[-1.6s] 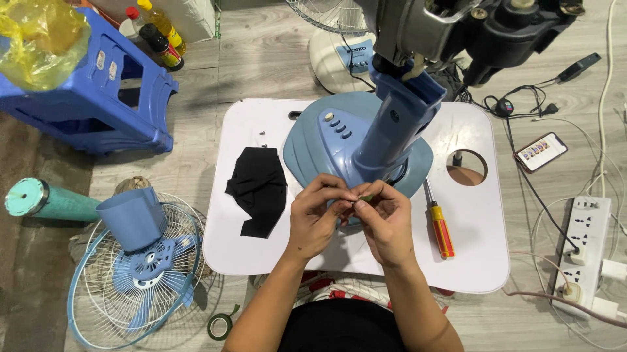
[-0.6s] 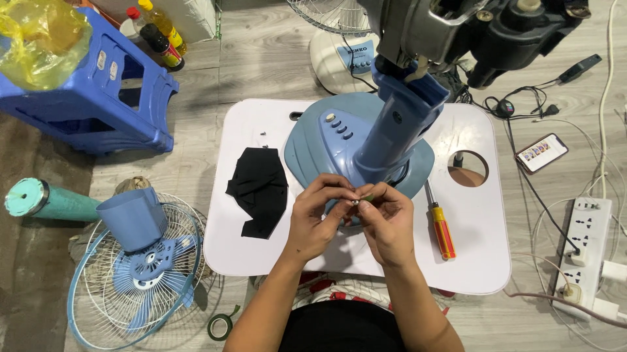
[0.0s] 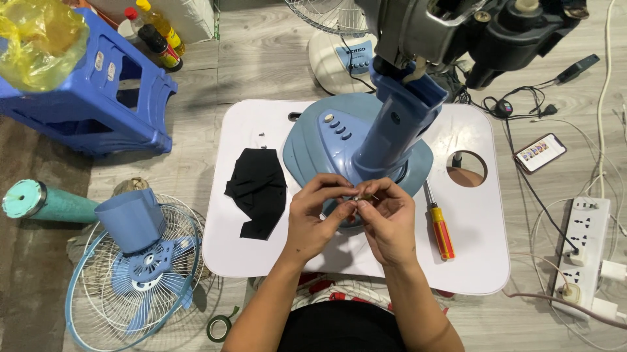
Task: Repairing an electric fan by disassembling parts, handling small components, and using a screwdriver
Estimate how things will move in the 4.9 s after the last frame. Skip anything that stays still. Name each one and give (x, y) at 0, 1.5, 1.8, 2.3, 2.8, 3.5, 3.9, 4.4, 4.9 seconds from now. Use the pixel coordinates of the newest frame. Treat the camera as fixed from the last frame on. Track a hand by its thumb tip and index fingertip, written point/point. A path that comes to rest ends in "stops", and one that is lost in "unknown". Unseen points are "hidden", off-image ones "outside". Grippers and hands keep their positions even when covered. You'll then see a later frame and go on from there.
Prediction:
small screw with green tape: (357, 198) (358, 197) (354, 198) (345, 193) (352, 196) stops
left hand: (358, 202)/(356, 190) (358, 204)/(356, 190) (355, 201)/(352, 189) (343, 197)/(340, 188) (352, 200)/(351, 187) (352, 200)/(355, 197) (352, 199)/(352, 192) (352, 196)/(351, 195) (356, 200)/(352, 197)
right hand: (358, 200)/(369, 196) (358, 202)/(369, 191) (355, 200)/(367, 194) (363, 194)/(363, 186) (358, 198)/(358, 192) (359, 199)/(361, 198) (358, 202)/(366, 184) stops

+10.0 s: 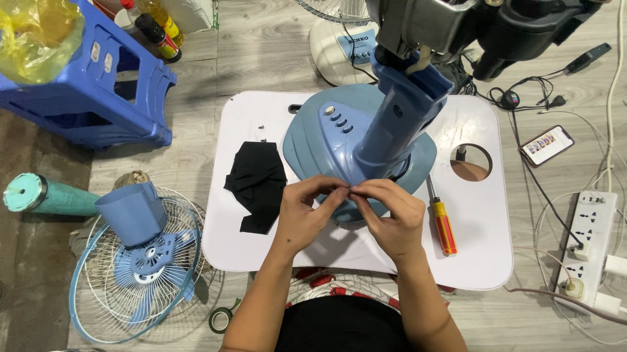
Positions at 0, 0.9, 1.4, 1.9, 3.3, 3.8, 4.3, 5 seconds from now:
left hand: (345, 190)/(350, 187) (350, 188)/(353, 185) (357, 191)/(355, 180) (346, 192)/(350, 183) (345, 204)/(348, 197) (345, 203)/(344, 198) (345, 196)/(347, 195) (346, 199)/(343, 205)
right hand: (355, 189)/(354, 192) (360, 182)/(356, 184) (356, 188)/(350, 188) (359, 190)/(359, 180) (356, 197)/(352, 196) (354, 198)/(350, 195) (355, 193)/(350, 194) (355, 201)/(355, 208)

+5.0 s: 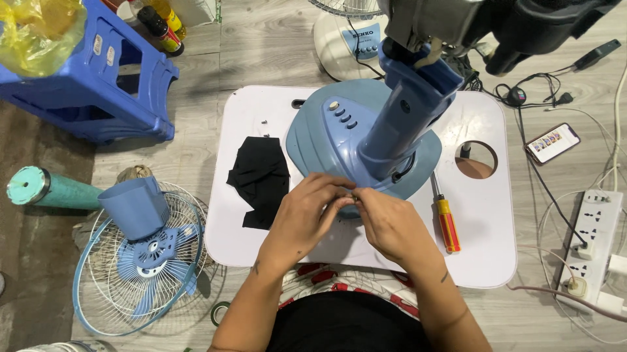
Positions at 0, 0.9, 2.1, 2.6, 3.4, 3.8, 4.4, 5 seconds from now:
small screw with green tape: (355, 198) (397, 220) hidden hidden (405, 257) (404, 254) (403, 241) (579, 143)
left hand: (350, 196)/(348, 201) (397, 228)/(390, 226) (402, 239)/(398, 239) (395, 233)/(392, 232) (394, 260)/(403, 256) (390, 255)/(399, 260) (391, 241)/(402, 245) (406, 183)/(378, 122)
right hand: (359, 197)/(359, 205) (397, 229)/(390, 218) (403, 235)/(394, 255) (401, 225)/(390, 244) (421, 249)/(399, 268) (415, 255)/(401, 283) (403, 238)/(407, 241) (571, 143)/(616, 137)

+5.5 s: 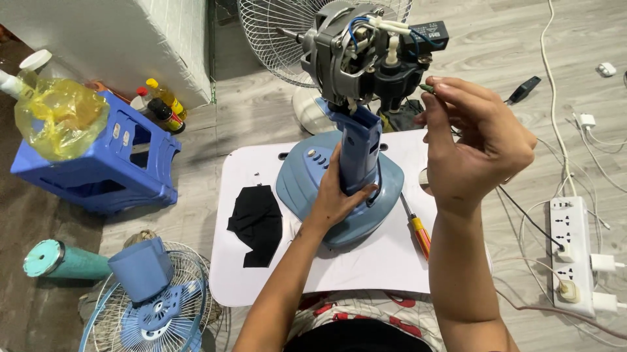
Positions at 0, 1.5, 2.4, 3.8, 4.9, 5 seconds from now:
small screw with green tape: (427, 88) (423, 89) (427, 85) (420, 87) (415, 99) (415, 99)
screwdriver with yellow and red handle: (415, 224) (415, 224) (415, 224) (415, 224) (523, 189) (523, 190)
blue fan body with exposed motor: (359, 147) (359, 148) (357, 148) (358, 151) (362, 168) (362, 169)
left hand: (376, 192)/(346, 140) (377, 193)/(345, 143) (354, 180)/(329, 127) (323, 91)/(273, 46) (424, 97)/(421, 91) (422, 97)/(421, 92)
right hand: (427, 91)/(441, 87) (419, 87)/(432, 87) (422, 81)/(434, 82) (440, 129)/(460, 110) (534, 215)/(554, 189) (536, 219)/(554, 190)

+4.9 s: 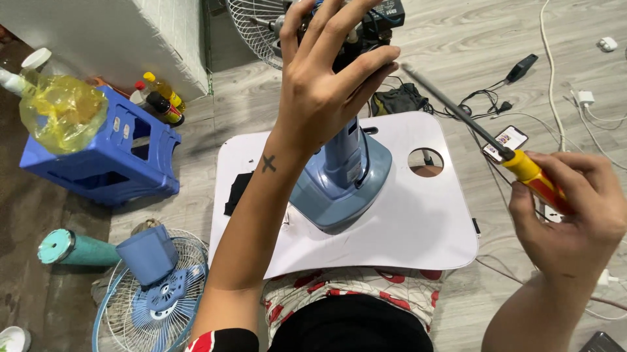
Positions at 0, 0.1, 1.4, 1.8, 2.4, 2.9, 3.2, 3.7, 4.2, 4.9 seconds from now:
screwdriver with yellow and red handle: (505, 153) (504, 153) (533, 130) (535, 129) (539, 126) (545, 114) (544, 114) (543, 119) (536, 127) (548, 115)
left hand: (402, 61)/(397, 54) (400, 61)/(397, 55) (392, 63)/(396, 50) (393, 63)/(393, 52) (391, 63)/(390, 46) stops
right hand: (518, 181)/(537, 153) (520, 184)/(537, 153) (594, 183)/(590, 173) unknown

